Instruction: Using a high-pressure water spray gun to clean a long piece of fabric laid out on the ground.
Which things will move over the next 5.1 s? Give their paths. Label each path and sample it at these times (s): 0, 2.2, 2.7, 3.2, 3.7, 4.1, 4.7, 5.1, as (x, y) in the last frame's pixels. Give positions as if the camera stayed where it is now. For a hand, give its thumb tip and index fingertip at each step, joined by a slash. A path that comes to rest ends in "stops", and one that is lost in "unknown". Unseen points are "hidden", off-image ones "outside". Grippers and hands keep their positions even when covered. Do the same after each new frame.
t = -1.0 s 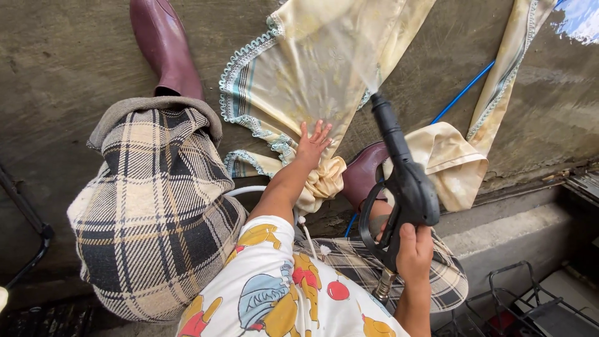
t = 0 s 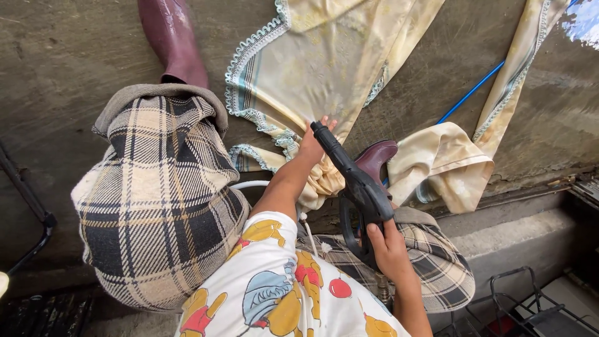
black pressure spray gun: (361, 192) (485, 242) (496, 233) (486, 196) (497, 190) (496, 186) (420, 155) (451, 155)
cream fabric with blue lace trim: (314, 75) hidden (448, 167) (366, 46) (339, 22) (328, 17) (331, 27) (332, 22)
right hand: (372, 229)/(370, 215) (467, 266)/(477, 242) (469, 267)/(484, 244) (459, 245)/(471, 220) (474, 228)/(480, 202) (477, 225)/(478, 202) (420, 190)/(415, 178) (436, 180)/(431, 171)

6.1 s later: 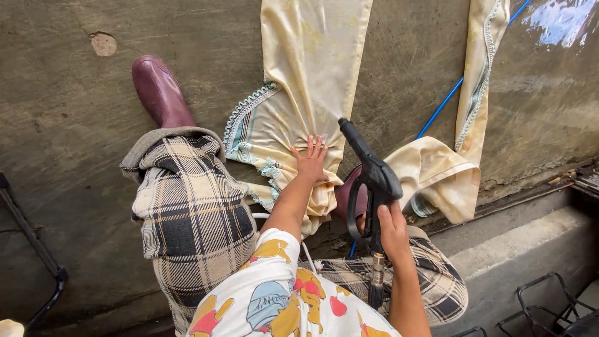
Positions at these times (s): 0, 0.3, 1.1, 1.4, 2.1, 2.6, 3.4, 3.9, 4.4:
black pressure spray gun: (377, 180) (394, 184) (368, 179) (375, 184) (412, 209) (394, 200) (369, 180) (371, 177) (380, 180)
cream fabric with blue lace trim: (305, 94) (305, 96) (305, 97) (306, 98) (312, 113) (297, 95) (297, 91) (304, 93) (302, 89)
left hand: (328, 178)/(325, 147) (328, 178)/(325, 146) (273, 110)/(266, 95) (276, 119)/(275, 119) (299, 136)/(308, 134) (300, 134)/(304, 116) (316, 145)/(314, 141) (271, 94)/(266, 86) (256, 74)/(251, 71)
right hand: (379, 206)/(382, 191) (393, 222)/(387, 210) (371, 214)/(372, 197) (378, 217)/(377, 198) (415, 242)/(409, 225) (397, 235)/(397, 214) (372, 221)/(368, 205) (376, 218)/(372, 200) (384, 228)/(379, 207)

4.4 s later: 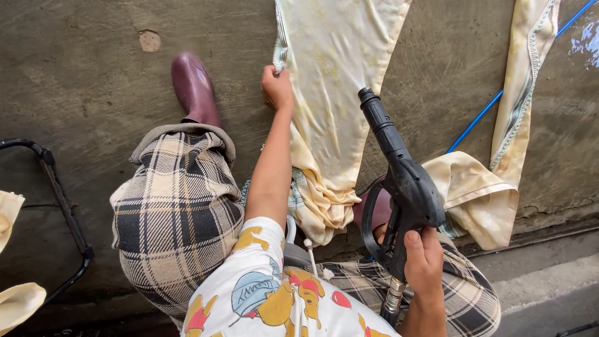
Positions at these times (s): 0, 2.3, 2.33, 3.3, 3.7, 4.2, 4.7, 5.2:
black pressure spray gun: (408, 183) (340, 179) (341, 179) (330, 195) (360, 180) (358, 182) (362, 176) (345, 156)
cream fabric with blue lace trim: (329, 89) (318, 85) (318, 85) (331, 90) (323, 89) (321, 92) (315, 87) (322, 82)
left hand: (285, 71)/(281, 69) (321, 153)/(323, 137) (320, 155)/(323, 140) (301, 176)/(314, 159) (337, 178)/(330, 165) (317, 162)/(307, 130) (320, 183)/(316, 144) (313, 180)/(315, 145)
right hand: (409, 233)/(404, 212) (354, 220)/(354, 200) (354, 220)/(356, 199) (343, 226)/(349, 203) (372, 221)/(372, 196) (368, 219)/(372, 191) (370, 217)/(369, 197) (357, 189)/(364, 165)

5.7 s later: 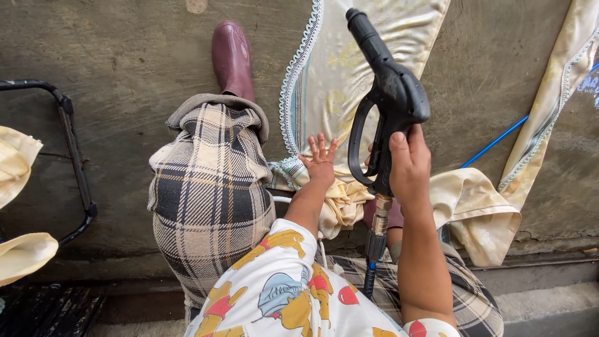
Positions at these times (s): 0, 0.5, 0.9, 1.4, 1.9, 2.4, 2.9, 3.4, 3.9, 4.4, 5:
black pressure spray gun: (393, 95) (431, 173) (420, 175) (419, 170) (434, 195) (469, 160) (452, 187) (504, 138) (509, 139) (488, 142) (482, 142)
cream fabric with blue lace trim: (337, 82) (349, 88) (345, 89) (340, 92) (339, 97) (336, 102) (337, 108) (334, 106) (338, 100) (344, 106) (343, 106)
left hand: (322, 169)/(333, 140) (328, 174)/(333, 141) (333, 173)/(333, 140) (333, 168)/(352, 152) (343, 167)/(352, 156) (349, 175)/(359, 164) (343, 195)/(351, 186) (349, 193)/(346, 188) (354, 169)/(369, 140) (341, 188)/(355, 168) (340, 186)/(355, 168)
right hand: (401, 132)/(393, 123) (426, 204)/(416, 205) (411, 215)/(409, 201) (419, 209)/(415, 195) (434, 222)/(432, 214) (464, 188)/(455, 181) (455, 206)/(450, 198) (502, 165)/(487, 166) (510, 172)/(500, 161) (495, 167)/(486, 161) (482, 166)/(475, 166)

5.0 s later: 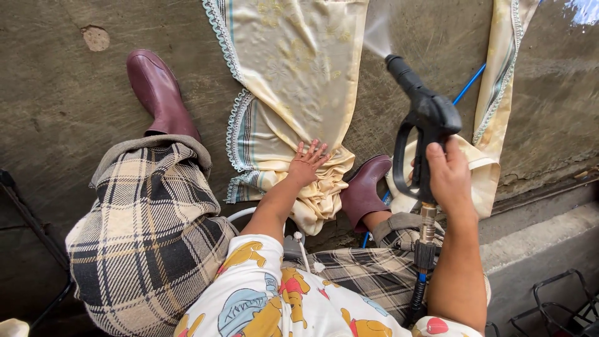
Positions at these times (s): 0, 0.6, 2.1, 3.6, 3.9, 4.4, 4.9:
black pressure spray gun: (429, 116) (392, 136) (404, 124) (394, 97) (368, 97) (361, 103) (340, 146)
left hand: (316, 176)/(327, 154) (317, 176)/(328, 154) (329, 154)/(328, 137) (322, 155)/(332, 145) (322, 154)/(332, 145) (323, 154)/(332, 146) (318, 156)/(331, 144)
right hand: (432, 142)/(428, 142) (394, 165)/(397, 155) (404, 162)/(412, 147) (397, 133)/(404, 117) (376, 136)/(381, 110) (366, 142)/(367, 123) (348, 177)/(351, 157)

